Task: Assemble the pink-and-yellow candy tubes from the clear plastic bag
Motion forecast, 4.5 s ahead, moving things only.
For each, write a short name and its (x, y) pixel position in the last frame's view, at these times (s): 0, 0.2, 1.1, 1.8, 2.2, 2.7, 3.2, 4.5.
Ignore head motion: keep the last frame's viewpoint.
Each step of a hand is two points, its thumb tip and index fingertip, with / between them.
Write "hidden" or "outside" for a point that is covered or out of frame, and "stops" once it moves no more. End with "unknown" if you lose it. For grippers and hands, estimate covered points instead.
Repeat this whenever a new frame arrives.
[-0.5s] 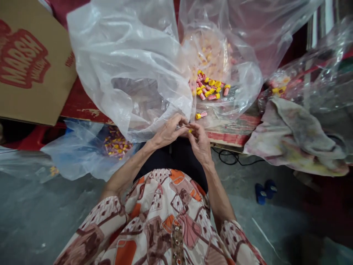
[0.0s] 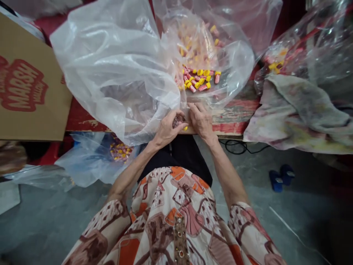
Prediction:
pink-and-yellow candy tube: (183, 127) hidden hidden (156, 134) (166, 137) hidden hidden hidden
pink-and-yellow candy tube: (199, 113) (202, 114) (193, 118) (182, 124) (186, 127) (189, 127) hidden hidden
left hand: (183, 124)/(185, 120) (190, 127)/(194, 128) (147, 108)/(150, 107) (165, 121)/(165, 118) (179, 125)/(178, 122) (189, 128)/(185, 127) (186, 126)/(185, 125) (153, 114)/(153, 110)
right hand: (192, 113)/(186, 104) (195, 112)/(197, 102) (191, 119)/(193, 118) (183, 124)/(185, 123) (186, 130)/(183, 126) (216, 120)/(210, 115) (213, 108)/(207, 103) (192, 120)/(190, 118)

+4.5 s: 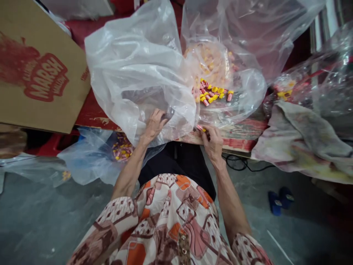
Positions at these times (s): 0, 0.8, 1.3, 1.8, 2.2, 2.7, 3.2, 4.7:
pink-and-yellow candy tube: (201, 129) (198, 129) (198, 131) (197, 132) (186, 131) (172, 129) (158, 127) hidden
left hand: (164, 119)/(165, 115) (186, 120)/(181, 109) (199, 138)/(201, 137) (199, 129)/(195, 130) (197, 139)/(204, 138) (165, 109)/(164, 107) (164, 117)/(164, 115) (201, 129)/(201, 131)
right hand: (204, 129)/(201, 127) (198, 130)/(197, 130) (218, 135)/(213, 131) (214, 97)/(211, 90) (215, 99)/(213, 98) (202, 131)/(199, 128) (201, 130)/(198, 128) (236, 124)/(228, 118)

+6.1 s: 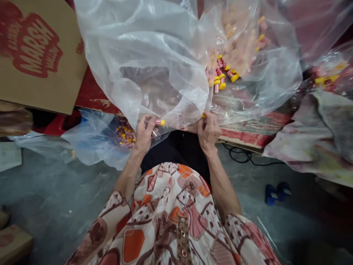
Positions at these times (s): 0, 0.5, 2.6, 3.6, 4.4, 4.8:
pink-and-yellow candy tube: (160, 122) (181, 115) (204, 109) (220, 94) (238, 103) (238, 103)
pink-and-yellow candy tube: (204, 116) (206, 115) (200, 120) (211, 105) (215, 109) (216, 111)
clear plastic tube cover: hidden hidden (195, 119) (206, 101) (210, 104) (212, 106)
left hand: (158, 115)/(155, 119) (174, 106)/(175, 112) (204, 108)/(197, 106) (221, 91)/(210, 81) (219, 111)/(219, 95) (221, 107)/(214, 98)
right hand: (203, 118)/(201, 114) (207, 115)/(204, 114) (208, 127)/(207, 126) (238, 130)/(234, 136) (238, 128)/(235, 127) (238, 128)/(236, 127)

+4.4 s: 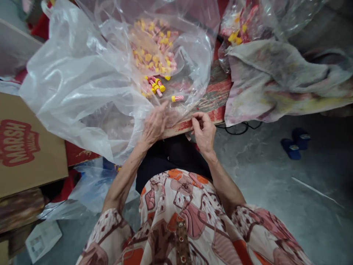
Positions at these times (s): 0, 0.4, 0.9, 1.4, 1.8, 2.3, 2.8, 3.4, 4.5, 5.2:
pink-and-yellow candy tube: (159, 117) (161, 117) (165, 130) (166, 126) (170, 129) (165, 128) (167, 130) (165, 132) (164, 132) (157, 135)
clear plastic tube cover: (152, 116) (155, 116) (158, 126) (161, 126) (164, 128) (159, 127) (161, 129) (160, 130) (156, 132) (152, 138)
left hand: (166, 115)/(160, 102) (159, 114)/(155, 108) (164, 121)/(160, 117) (162, 123)/(159, 116) (166, 126)/(161, 119) (156, 119)/(159, 124) (162, 125)/(161, 125) (158, 123)/(158, 124) (162, 131)/(157, 130) (163, 138)/(159, 137)
right hand: (192, 118)/(192, 118) (192, 118)/(192, 118) (194, 117)/(195, 118) (174, 131)/(172, 129) (171, 131)/(173, 133) (171, 132)/(173, 131) (168, 131)/(172, 134) (168, 133)/(172, 136) (197, 122)/(200, 128) (197, 123)/(199, 128)

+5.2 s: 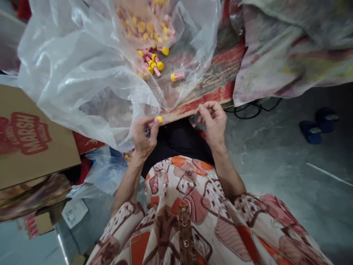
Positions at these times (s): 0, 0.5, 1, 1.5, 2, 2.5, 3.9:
pink-and-yellow candy tube: (157, 121) (162, 124) (166, 123) (167, 126) (177, 125) (184, 110) (196, 74)
clear plastic tube cover: (152, 124) (154, 125) (158, 125) (162, 126) (159, 125) (161, 119) (140, 76)
left hand: (163, 124)/(159, 124) (160, 125)/(156, 121) (168, 126)/(162, 122) (161, 122)/(165, 122) (149, 119)/(157, 121) (154, 116)/(156, 113) (146, 75)/(144, 74)
right hand: (199, 104)/(202, 112) (189, 113)/(190, 116) (189, 116)/(189, 120) (171, 130)/(171, 128) (180, 126)/(183, 129) (186, 110)/(189, 117) (200, 78)/(198, 83)

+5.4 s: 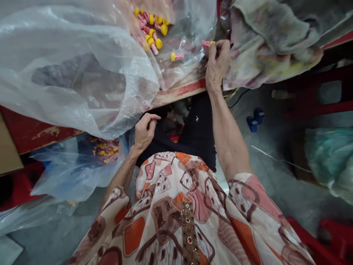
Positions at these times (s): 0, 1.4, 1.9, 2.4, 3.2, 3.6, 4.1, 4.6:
pink-and-yellow candy tube: hidden (186, 126) hidden hidden (204, 116) (144, 81) (107, 62) (120, 90)
left hand: (154, 119)/(160, 119) (185, 132)/(184, 132) unknown
right hand: (203, 54)/(199, 62) (255, 131)/(253, 128) (202, 123)/(200, 122) unknown

